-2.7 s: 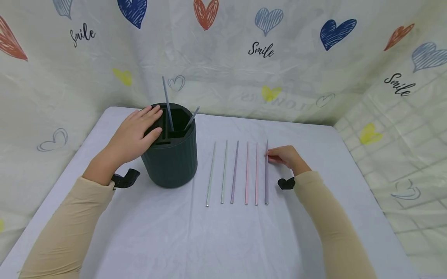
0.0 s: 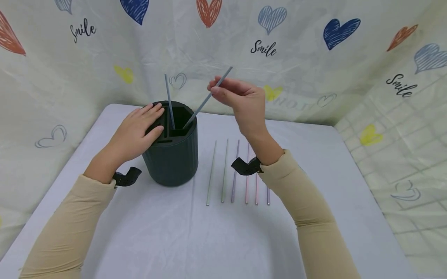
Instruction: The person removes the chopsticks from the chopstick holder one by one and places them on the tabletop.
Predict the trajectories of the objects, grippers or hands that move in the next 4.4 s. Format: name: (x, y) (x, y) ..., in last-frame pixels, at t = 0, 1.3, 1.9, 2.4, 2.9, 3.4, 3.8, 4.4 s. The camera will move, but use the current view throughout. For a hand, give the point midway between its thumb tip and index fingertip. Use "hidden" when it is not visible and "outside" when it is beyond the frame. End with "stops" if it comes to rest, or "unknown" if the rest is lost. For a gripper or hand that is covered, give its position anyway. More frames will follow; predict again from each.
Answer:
blue chopstick: (207, 98) (285, 142) (283, 165) (279, 171) (279, 173) (279, 186) stops
right hand: (220, 83) (298, 117) (289, 141) (284, 147) (283, 152) (279, 131) (239, 111) (186, 96)

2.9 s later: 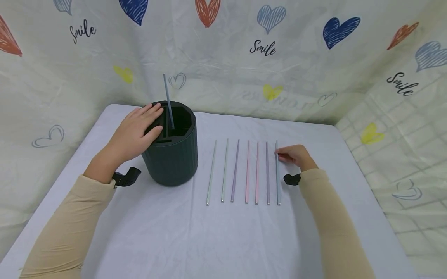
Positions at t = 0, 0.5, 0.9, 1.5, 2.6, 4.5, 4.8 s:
blue chopstick: (170, 105) (170, 105) (170, 105) (170, 105) (181, 83) (295, 144) (294, 154)
right hand: (283, 152) (279, 131) (238, 110) (185, 96) (186, 66) (303, 125) (301, 134)

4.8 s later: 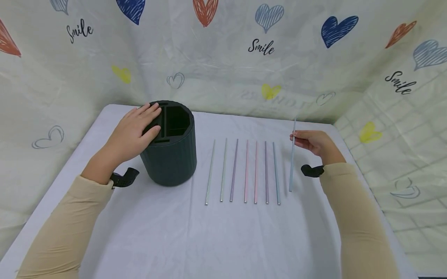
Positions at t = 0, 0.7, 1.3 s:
blue chopstick: (293, 153) (288, 168) (287, 172)
right hand: (300, 134) (292, 148) (292, 153)

